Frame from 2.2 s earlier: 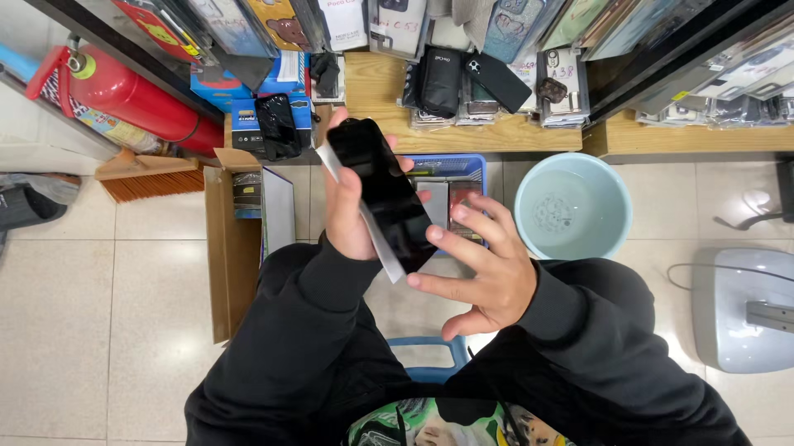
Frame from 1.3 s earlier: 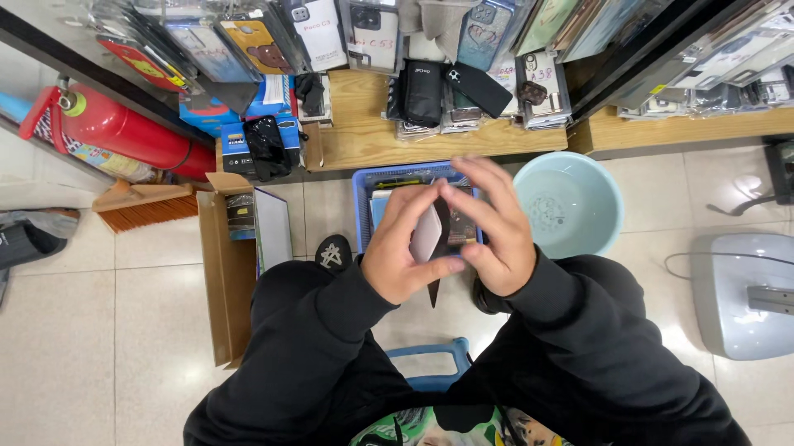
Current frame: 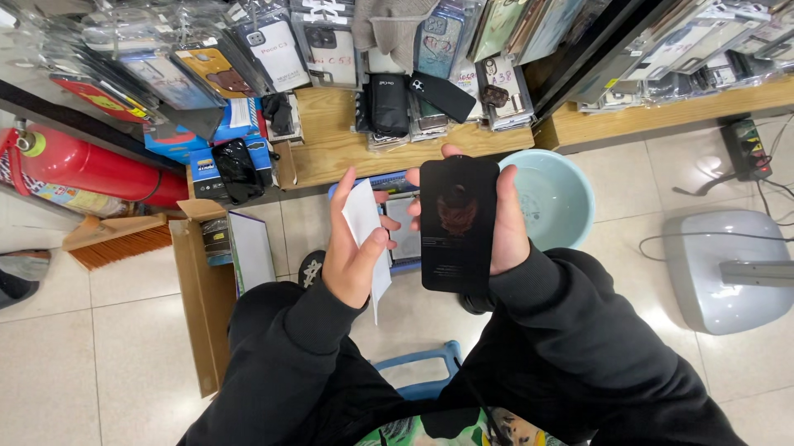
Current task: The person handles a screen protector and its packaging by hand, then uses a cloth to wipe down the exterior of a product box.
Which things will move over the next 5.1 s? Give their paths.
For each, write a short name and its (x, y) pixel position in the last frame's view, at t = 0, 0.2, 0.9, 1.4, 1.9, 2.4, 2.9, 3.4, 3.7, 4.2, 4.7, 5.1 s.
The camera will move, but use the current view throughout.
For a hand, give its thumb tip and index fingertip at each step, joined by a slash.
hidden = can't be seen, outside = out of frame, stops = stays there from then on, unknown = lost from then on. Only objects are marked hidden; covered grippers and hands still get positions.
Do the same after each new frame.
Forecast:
black glass screen protector: (458, 224) (456, 224) (451, 226) (448, 226) (411, 222) (369, 229) (367, 235) (353, 249) (356, 260) (369, 262) (379, 234) (414, 226)
white paper sleeve: (367, 238) (367, 239) (370, 237) (373, 239) (394, 247) (365, 282) (373, 308) (356, 326) (344, 327) (346, 328) (390, 311) (404, 227)
left hand: (383, 228)/(347, 172) (382, 226)/(348, 172) (385, 225)/(353, 174) (389, 228)/(360, 176) (417, 241)/(384, 177) (333, 221)/(375, 175) (326, 222)/(379, 184) (305, 218)/(389, 233) (307, 229)/(392, 254) (320, 235)/(402, 244) (339, 206)/(403, 202) (414, 241)/(408, 186)
right hand: (515, 167)/(442, 148) (511, 165)/(439, 148) (507, 183)/(436, 158) (495, 175)/(433, 151) (413, 220)/(424, 163) (457, 187)/(435, 158) (450, 189)/(421, 172) (448, 189)/(418, 174) (443, 192)/(415, 176) (441, 196)/(413, 181) (438, 197)/(419, 172) (408, 235)/(420, 167)

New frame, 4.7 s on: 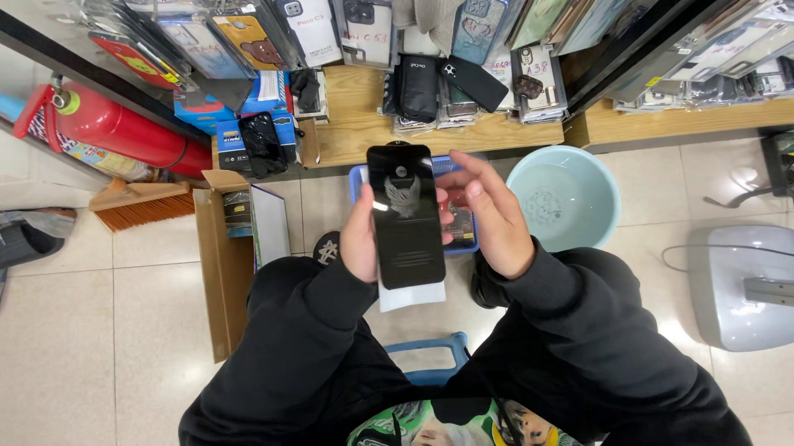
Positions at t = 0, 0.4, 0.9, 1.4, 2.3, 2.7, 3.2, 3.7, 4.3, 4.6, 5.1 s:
black glass screen protector: (406, 216) (443, 209) (535, 170) (502, 167) hidden hidden hidden hidden hidden hidden hidden
white paper sleeve: (411, 294) (434, 209) (420, 202) (420, 203) (421, 243) (407, 219) (414, 198) (443, 224) (433, 247) (394, 210) (409, 187)
left hand: (369, 184)/(433, 186) (444, 225)/(441, 168) (409, 203)/(421, 194) (418, 204)/(426, 199) (426, 207)/(417, 220) (400, 179)/(394, 189) (389, 186)/(390, 205) (426, 211)/(404, 235) (432, 200)/(419, 227) (385, 159)/(381, 177) (329, 158)/(337, 145)
right hand: (472, 182)/(453, 155) (436, 218)/(454, 150) (626, 140)/(570, 101) (546, 155)/(549, 120) (426, 225)/(429, 183) (404, 251)/(404, 251) (398, 252)/(393, 264) (459, 190)/(450, 214) (450, 190)/(446, 197) (415, 214)/(414, 220) (424, 186)/(424, 189)

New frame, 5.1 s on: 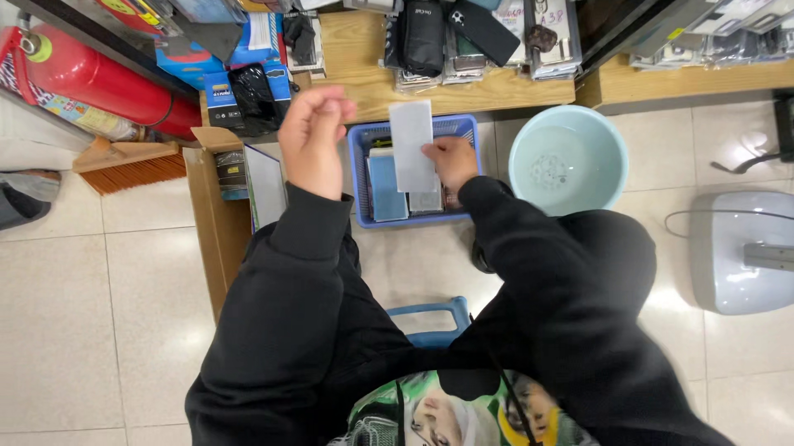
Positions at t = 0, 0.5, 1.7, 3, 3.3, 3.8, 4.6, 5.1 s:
white paper sleeve: (413, 147) (396, 184) (387, 178) stops
white paper sleeve with logo: (426, 199) (426, 199) (426, 199) (423, 177) (422, 173) (424, 171) (471, 95) (452, 176)
left hand: (334, 106)/(342, 91) (462, 258)/(461, 236) (462, 279)/(444, 269) (459, 271)/(454, 252) (458, 270)/(454, 250) (459, 270)/(454, 256) (475, 245)/(454, 242) (440, 166)/(446, 161)
right hand: (428, 146)/(429, 150) (408, 192)/(412, 197) (413, 187)/(440, 175) (411, 205)/(430, 188) (410, 194)/(432, 171) (417, 160)/(433, 125) (493, 54)/(495, 56) (476, 133)/(472, 130)

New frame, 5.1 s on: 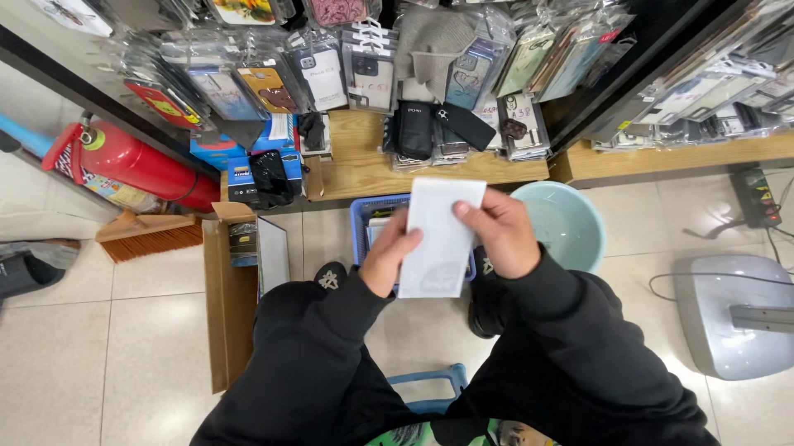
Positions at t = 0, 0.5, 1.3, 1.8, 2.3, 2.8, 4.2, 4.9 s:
black glass screen protector: hidden hidden (387, 172) (385, 159) (456, 204) (467, 212) (508, 200) (489, 213)
white paper sleeve with logo: (440, 238) (381, 225) (392, 233) (395, 238) (442, 286) (449, 297) (458, 311) (461, 309)
left hand: (426, 227)/(432, 224) (332, 204)/(408, 193) (349, 222)/(439, 231) (352, 215)/(444, 227) (416, 251)/(478, 264) (434, 257)/(497, 281) (468, 292)/(497, 286) (453, 283)/(473, 282)
right hand: (456, 202)/(453, 200) (414, 253)/(405, 267) (402, 274)/(399, 279) (403, 273)/(398, 281) (498, 211)/(437, 168) (502, 195)/(447, 184) (571, 144)/(510, 139) (535, 164)/(477, 165)

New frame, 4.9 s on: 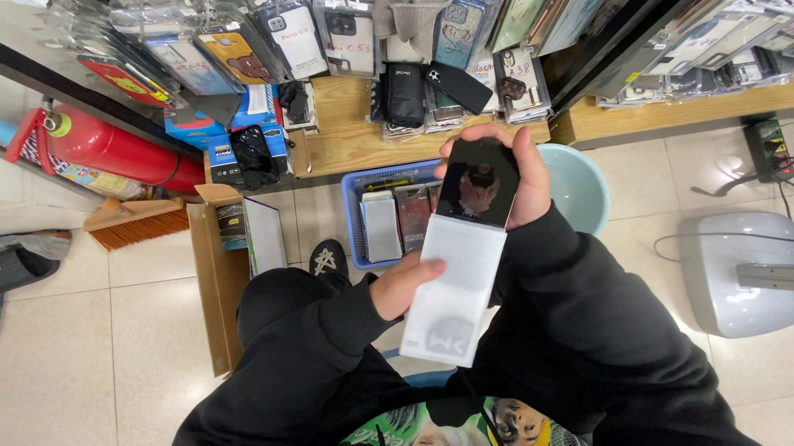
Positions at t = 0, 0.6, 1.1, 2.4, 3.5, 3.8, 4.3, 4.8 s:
black glass screen protector: (478, 188) (486, 180) (543, 146) (395, 243) (353, 218) (386, 238) (368, 223) (385, 235)
white paper sleeve with logo: (453, 291) (464, 287) (457, 294) (356, 186) (303, 168) (342, 186) (322, 169) (345, 180)
left hand: (443, 264)/(465, 262) (465, 297)/(475, 286) (454, 300)/(473, 276) (352, 216)/(420, 207) (302, 186)/(374, 170) (349, 216)/(408, 197) (317, 183)/(380, 170) (356, 188)/(395, 177)
right hand: (527, 131)/(463, 135) (537, 118)/(471, 129) (640, 70)/(570, 71) (423, 235)/(402, 164) (397, 327)/(351, 285) (412, 270)/(375, 216) (397, 318)/(358, 255) (389, 301)/(354, 248)

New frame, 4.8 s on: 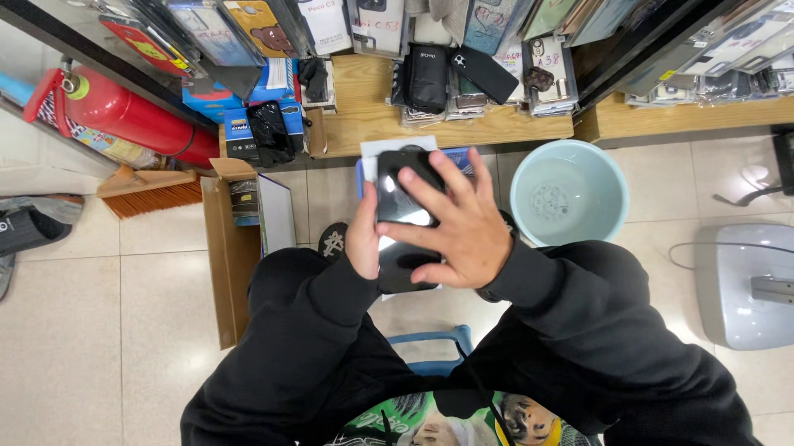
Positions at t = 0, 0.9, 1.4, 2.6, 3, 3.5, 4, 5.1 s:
black glass screen protector: (408, 221) (417, 228) (411, 222) (358, 187) (344, 184) (342, 183) (360, 187) (438, 220)
white paper sleeve with logo: (371, 161) (385, 167) (367, 160) (335, 208) (370, 250) (369, 246) (347, 212) (417, 223)
left hand: (383, 170)/(421, 162) (369, 191)/(438, 190) (370, 184)/(440, 190) (304, 166)/(371, 146) (287, 162)/(348, 139) (279, 162)/(347, 142) (317, 170)/(372, 154) (453, 277)/(421, 162)
right hand: (409, 289)/(376, 232) (438, 226)/(422, 153) (450, 218)/(436, 142) (413, 324)/(374, 261) (428, 291)/(394, 231) (434, 282)/(407, 216) (422, 317)/(386, 262) (476, 254)/(446, 190)

